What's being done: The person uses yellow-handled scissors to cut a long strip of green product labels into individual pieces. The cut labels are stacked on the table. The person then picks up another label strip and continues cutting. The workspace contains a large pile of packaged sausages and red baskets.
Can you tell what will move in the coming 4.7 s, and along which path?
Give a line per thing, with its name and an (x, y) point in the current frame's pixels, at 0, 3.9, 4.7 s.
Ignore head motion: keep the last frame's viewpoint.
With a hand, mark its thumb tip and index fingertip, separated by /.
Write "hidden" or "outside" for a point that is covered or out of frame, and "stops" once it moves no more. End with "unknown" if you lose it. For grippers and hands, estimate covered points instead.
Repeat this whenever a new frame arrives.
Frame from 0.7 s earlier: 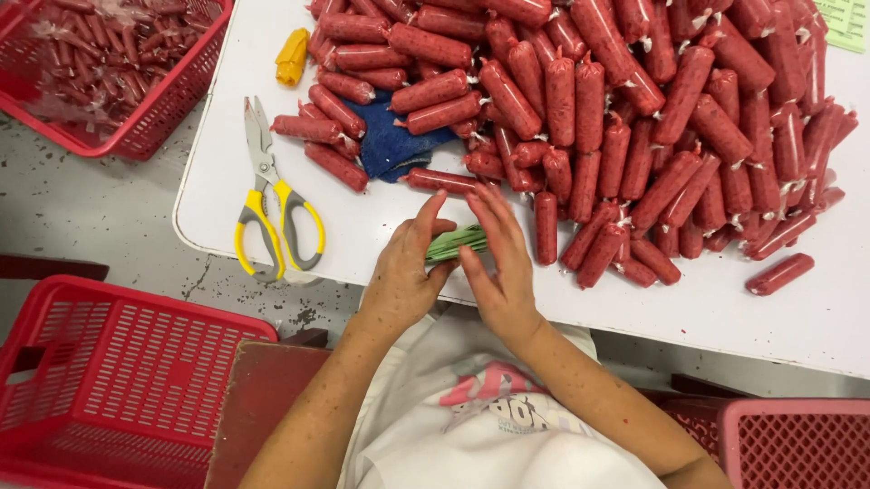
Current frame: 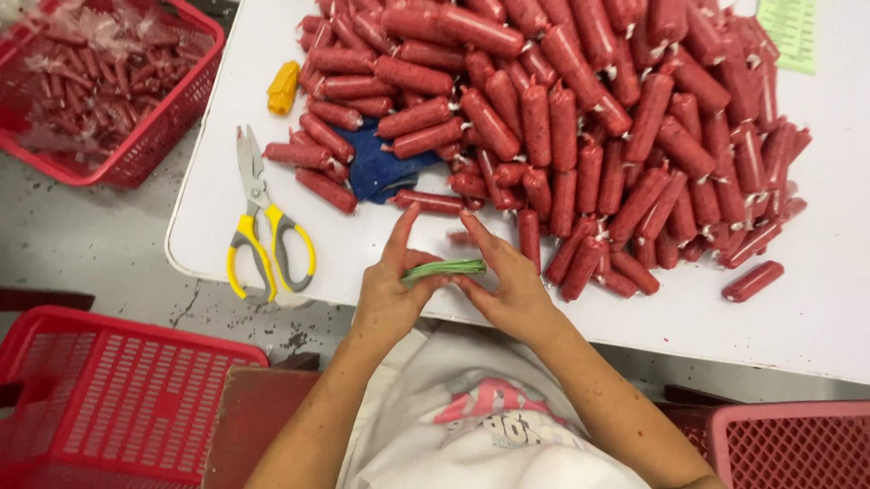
long green label strip: hidden outside (629, 326)
left hand: (443, 283)/(412, 207) (586, 256)/(582, 213) (610, 368)/(610, 369)
right hand: (454, 282)/(465, 215) outside (708, 367)/(798, 314)

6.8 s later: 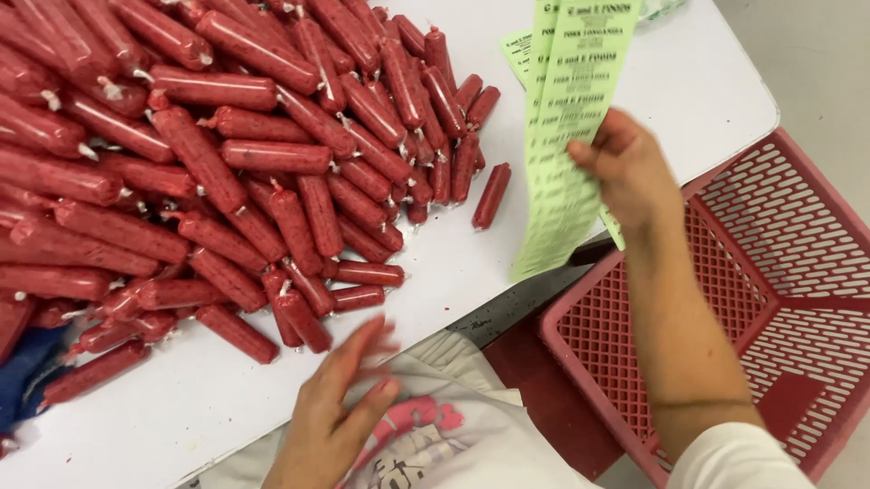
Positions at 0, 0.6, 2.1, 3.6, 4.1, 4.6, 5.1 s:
long green label strip: (519, 61) (570, 128) (588, 131) (544, 236) stops
bunch of long green label strips: (571, 136) (394, 279) (415, 303) (343, 387) (46, 476) (32, 465) (75, 430)
left hand: (396, 387)/(379, 318) (391, 316)/(382, 274) (411, 327)/(408, 286) (317, 448)/(308, 411) outside outside (183, 482)/(163, 424)
right hand: (565, 157)/(555, 126) (563, 130)/(597, 101) (587, 102)/(618, 88) (386, 443)/(319, 343) outside outside outside

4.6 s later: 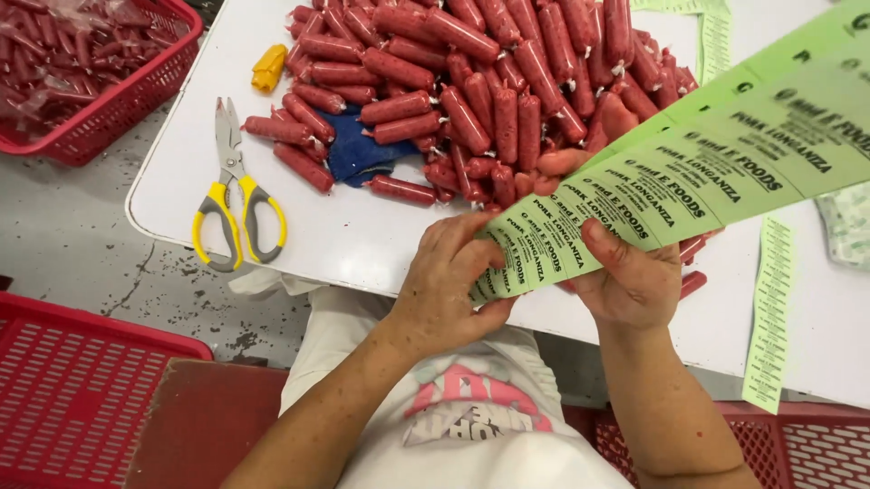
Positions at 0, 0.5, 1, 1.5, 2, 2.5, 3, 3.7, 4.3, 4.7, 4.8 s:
bunch of long green label strips: (639, 197) (621, 200) (649, 147) (652, 163) (577, 166) (582, 181) (621, 206) (668, 236) (638, 274) (601, 301) (594, 293)
left hand: (509, 296)/(497, 262) (503, 283)/(503, 245) (533, 301)/(491, 255) (505, 285)/(488, 251) (490, 281)/(483, 235) (548, 273)/(549, 120) (769, 391)/(802, 172) (490, 271)/(492, 260) (472, 297)/(470, 276) (498, 296)/(505, 289) (491, 291)/(495, 282)
right hand: (590, 225)/(619, 112) (612, 230)/(602, 130) (564, 203)/(586, 129) (512, 244)/(529, 225) (489, 256)/(492, 194) (491, 265)/(497, 176) (527, 271)/(555, 190) (620, 266)/(635, 215) outside (528, 298)/(497, 253) (523, 280)/(490, 256)

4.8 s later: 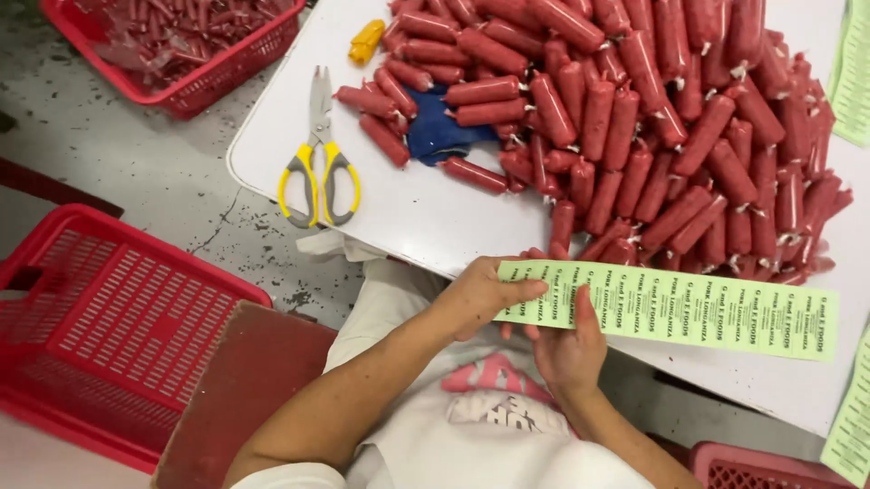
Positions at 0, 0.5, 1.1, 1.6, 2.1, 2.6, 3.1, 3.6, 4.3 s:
yellow-handled scissors: (319, 147) (329, 141) (412, 288) (471, 324) (480, 322) (485, 320) (485, 318) (487, 318) (483, 301)
bunch of long green label strips: (666, 307) (669, 303) (666, 300) (665, 299) (654, 313) (657, 312) (655, 310) (648, 316) (578, 276)
left hand: (552, 286)/(557, 279) (346, 187)/(313, 157) (428, 349)/(429, 283) (447, 373)/(471, 307) (463, 359)/(484, 298) (472, 356)/(484, 301) (468, 356)/(480, 305) (484, 352)/(492, 302) (483, 337)/(485, 292)
right hand: (589, 280)/(557, 250) (616, 276)/(603, 249) (599, 261)/(578, 237) (610, 253)/(596, 222) (596, 263)/(581, 240) (594, 262)/(589, 233) (592, 266)/(588, 241) (568, 275)/(562, 255) (563, 258)/(539, 236)

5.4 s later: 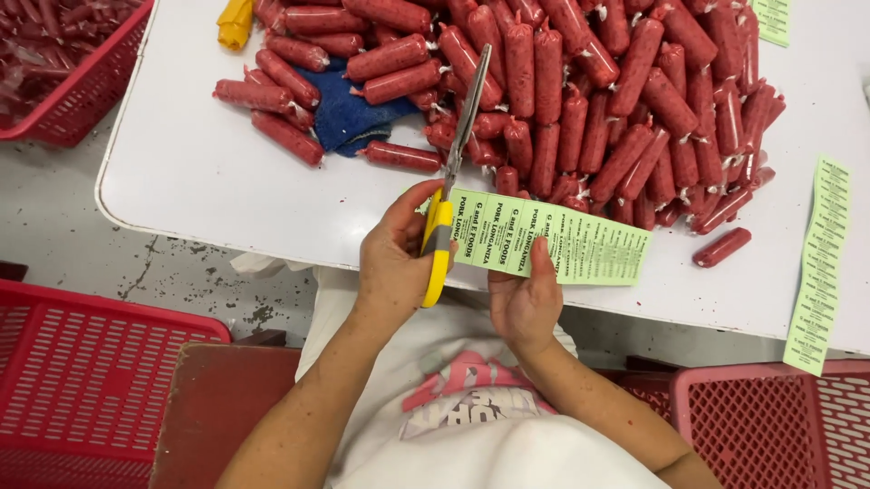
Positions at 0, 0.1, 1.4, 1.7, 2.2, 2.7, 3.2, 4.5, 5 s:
yellow-handled scissors: (444, 201) (435, 213) (463, 310) (463, 309) (456, 309) (449, 308) (446, 297) (473, 313) (471, 310)
bunch of long green label strips: (544, 240) (552, 223) (562, 217) (559, 220) (545, 231) (538, 239) (533, 242) (566, 224) (562, 223)
left hand: (460, 246)/(443, 187) (450, 250)/(427, 195) (444, 354)/(462, 282) (460, 350)/(465, 288) (464, 348)/(462, 287) (459, 346)/(455, 281) (461, 333)/(455, 278) (453, 358)/(472, 285) (454, 354)/(470, 282)
right hand: (548, 247)/(535, 215) (568, 228)/(552, 193) (580, 221)/(563, 192) (574, 223)/(550, 195) (547, 230)/(532, 192) (526, 242)/(510, 228) (517, 239)/(487, 220) (561, 216)/(534, 173) (557, 217)/(537, 174)

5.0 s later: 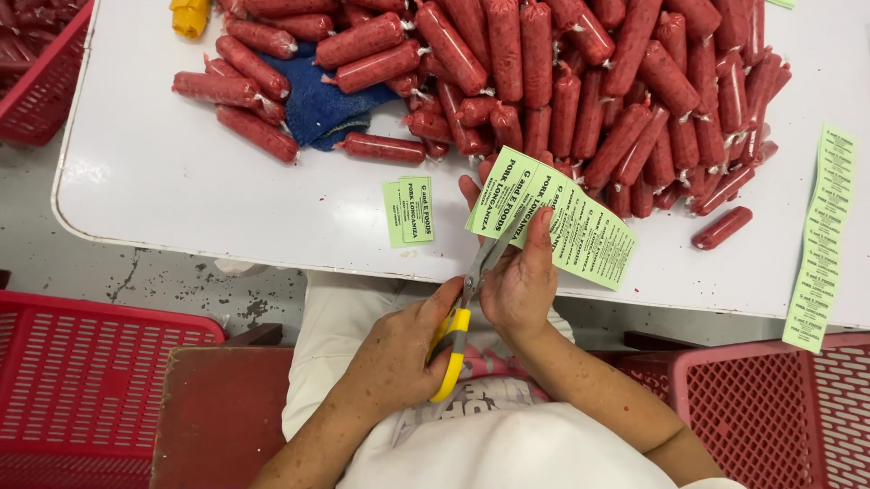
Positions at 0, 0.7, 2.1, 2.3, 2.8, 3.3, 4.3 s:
yellow-handled scissors: (462, 310) (458, 308) (439, 287) (432, 285) (480, 206) (419, 220) (485, 290)
bunch of long green label strips: (555, 217) (549, 217) (541, 228) (550, 226) (563, 246) (552, 200) (596, 183)
left hand: (447, 355)/(460, 280) (439, 349)/(457, 283) (453, 326)/(447, 275) (451, 333)/(442, 277) (497, 256)/(474, 187) (455, 267)/(427, 199) (469, 330)/(488, 259)
right hand: (549, 212)/(526, 165) (537, 209)/(504, 170) (472, 231)/(463, 204) (496, 210)/(465, 182) (517, 248)/(504, 201) (580, 213)/(573, 174) (623, 198)/(609, 162)

